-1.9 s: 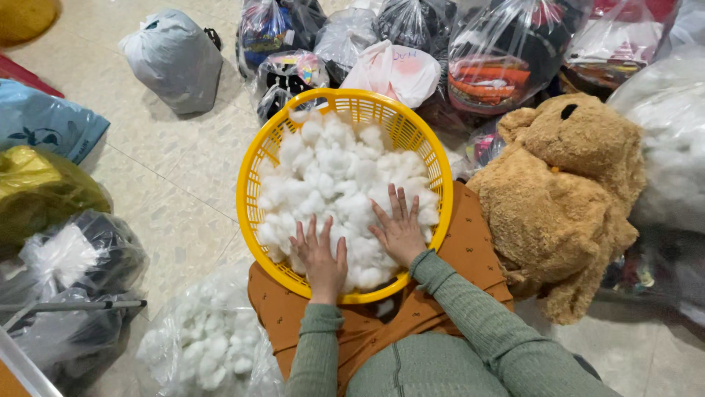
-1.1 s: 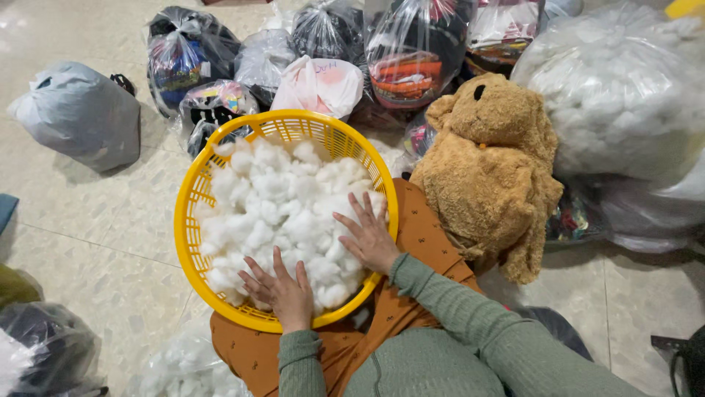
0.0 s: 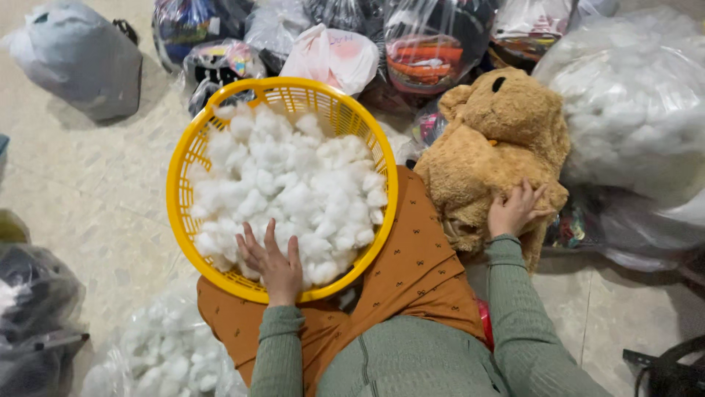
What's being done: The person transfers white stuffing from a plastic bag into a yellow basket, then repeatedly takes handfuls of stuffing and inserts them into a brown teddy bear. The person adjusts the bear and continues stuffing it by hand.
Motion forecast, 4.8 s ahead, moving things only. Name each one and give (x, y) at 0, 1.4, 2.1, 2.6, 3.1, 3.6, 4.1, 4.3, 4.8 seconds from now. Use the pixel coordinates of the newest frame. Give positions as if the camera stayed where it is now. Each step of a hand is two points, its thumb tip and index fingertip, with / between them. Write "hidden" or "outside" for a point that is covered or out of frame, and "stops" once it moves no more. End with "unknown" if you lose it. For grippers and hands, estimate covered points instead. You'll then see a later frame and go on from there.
brown plush teddy bear: (493, 165) (498, 162) (526, 167) (533, 156) (269, 46) (244, 125) (268, 118) (268, 120) (261, 122)
left hand: (296, 241)/(274, 223) (418, 225)/(417, 193) (450, 235)/(452, 195) (447, 212)/(426, 159) (260, 130)/(238, 112) (268, 224)/(258, 202) (273, 231)/(262, 209) (262, 229)/(249, 210) (285, 222)/(259, 204)
right hand: (497, 195)/(505, 194) (492, 206)/(503, 195) (617, 159)/(599, 161) (629, 75)/(630, 50) outside (312, 121)/(304, 102) (369, 152)/(370, 141) (400, 129)/(396, 121) (383, 168)/(378, 159)

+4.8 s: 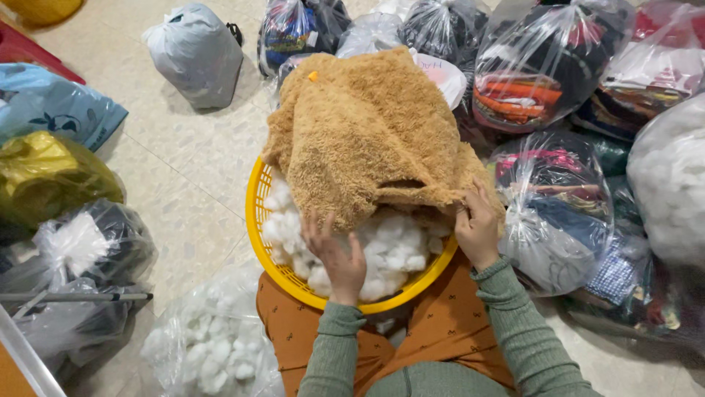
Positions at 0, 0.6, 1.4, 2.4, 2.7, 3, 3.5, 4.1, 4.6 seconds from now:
yellow plastic basket of white stuffing: (354, 213) (354, 213) (354, 213) (361, 236) (364, 237) (353, 227) stops
brown plush teddy bear: (369, 140) (367, 143) (368, 145) (411, 171) (418, 182) (412, 177) (399, 180) (408, 173) (398, 180)
left hand: (351, 235)/(334, 213) (393, 248)/(388, 231) (405, 269)/(401, 265) (391, 343)/(409, 314) (394, 350)/(411, 318) (404, 318)/(413, 293) (409, 262)/(412, 255) (389, 243)/(379, 222) (349, 201)/(311, 181)
right hand: (459, 203)/(455, 194) (460, 210)/(460, 197) (462, 200)/(461, 189) (485, 205)/(486, 194) (488, 211)/(486, 201) (485, 217)/(485, 207) (472, 220)/(476, 206) (466, 219)/(476, 188) (480, 237)/(482, 209)

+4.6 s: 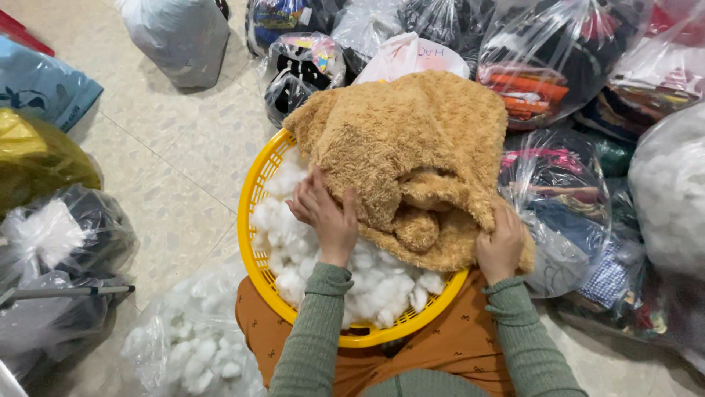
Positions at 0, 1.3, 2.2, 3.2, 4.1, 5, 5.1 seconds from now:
brown plush teddy bear: (405, 168) (427, 168) (428, 178) (435, 171) (441, 187) (442, 201) (450, 201)
left hand: (352, 189)/(311, 167) (319, 80)/(316, 76) (384, 218)/(363, 182) (374, 232)/(377, 199) (414, 262)/(421, 233) (437, 253)/(440, 247) (441, 253)/(443, 247)
right hand: (489, 230)/(493, 201) (496, 254)/(512, 242) (524, 248)/(531, 239) (451, 236)/(470, 204) (461, 264)/(463, 258) (537, 203)/(539, 207) (555, 223)/(554, 230)

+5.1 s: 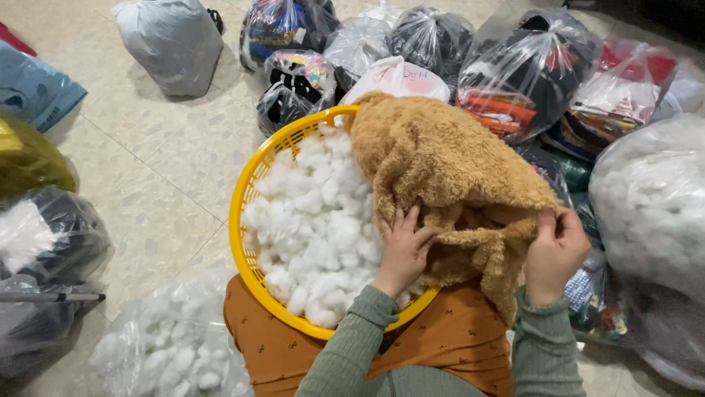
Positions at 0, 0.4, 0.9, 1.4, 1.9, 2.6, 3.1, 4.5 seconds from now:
yellow plastic basket of white stuffing: (342, 223) (342, 223) (342, 223) (342, 223) (342, 223) (341, 201) (342, 192) (304, 42)
brown plush teddy bear: (446, 187) (457, 184) (457, 178) (456, 185) (450, 182) (459, 174) (449, 182) (432, 175)
left hand: (436, 239)/(438, 234) (421, 240)/(425, 236) (443, 199)/(453, 171) (406, 212)/(411, 178) (429, 247)/(422, 211) (398, 303)/(411, 269) (393, 293)/(388, 270) (306, 139)/(306, 140)
right hand: (544, 205)/(543, 212) (508, 195)/(513, 197) (507, 216)/(508, 221) (452, 224)/(500, 190) (460, 227)/(475, 211) (524, 226)/(528, 215) (478, 234)/(487, 228) (466, 240)/(463, 213)

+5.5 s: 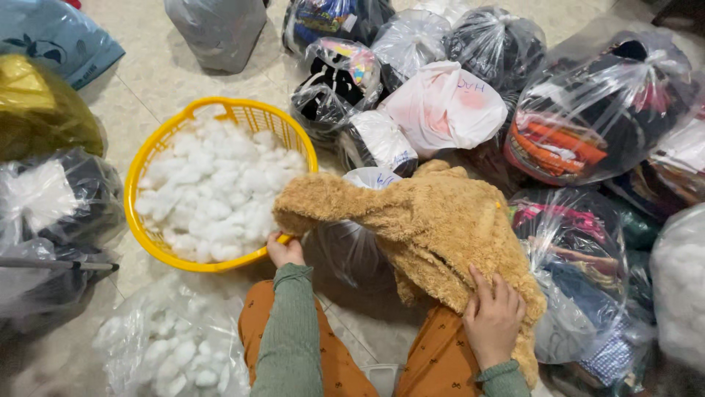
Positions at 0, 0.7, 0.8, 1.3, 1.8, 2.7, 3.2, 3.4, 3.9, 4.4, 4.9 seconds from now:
yellow plastic basket of white stuffing: (221, 184) (254, 211) stops
brown plush teddy bear: (446, 237) (446, 235) (441, 229) (449, 279) (396, 324) (388, 304) (365, 338) (387, 334) (398, 341) (381, 326) (386, 340)
left hand: (275, 220)/(277, 215) (384, 238)/(395, 215) (390, 230)/(396, 208) (379, 317)/(366, 274) (297, 305)/(311, 275) (378, 321)/(366, 296) (374, 362)/(376, 327) (396, 369)/(395, 325) (401, 383)/(407, 356) (364, 315)/(360, 286) (343, 344)/(323, 335)
right hand: (475, 297)/(476, 266) (488, 291)/(473, 282) (498, 281)/(487, 277) (540, 241)/(539, 245) (510, 263)/(488, 243) (439, 268)/(429, 245) (366, 299)/(362, 287) (419, 289)/(414, 275) (443, 292)/(444, 284) (473, 266)/(470, 254) (451, 289)/(443, 259)

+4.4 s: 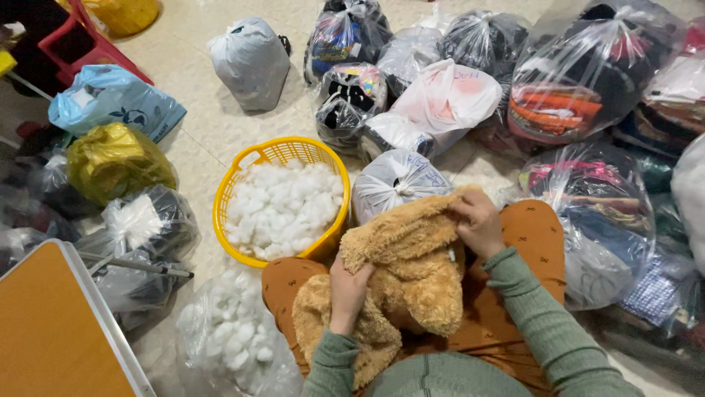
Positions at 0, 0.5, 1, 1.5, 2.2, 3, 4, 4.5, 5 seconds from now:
yellow plastic basket of white stuffing: (282, 203) (282, 203) (282, 203) (282, 203) (282, 203) (282, 203) (282, 203) (282, 203) (267, 190)
brown plush teddy bear: (388, 273) (394, 285) (391, 295) (391, 292) (387, 291) (383, 288) (378, 289) (374, 289) (376, 278)
left hand: (370, 263)/(364, 242) (355, 286)/(341, 286) (399, 251)/(400, 230) (387, 263)/(384, 241) (386, 260)/(383, 261) (393, 265)/(387, 264) (385, 247)/(369, 226) (369, 235)/(365, 228) (331, 193)/(327, 190)
right hand: (459, 215)/(452, 202) (445, 238)/(433, 214) (436, 246)/(414, 216) (419, 245)/(429, 227) (429, 265)/(421, 233) (417, 268)/(423, 238) (411, 259)/(396, 231) (402, 258)/(390, 227) (396, 225)/(378, 202)

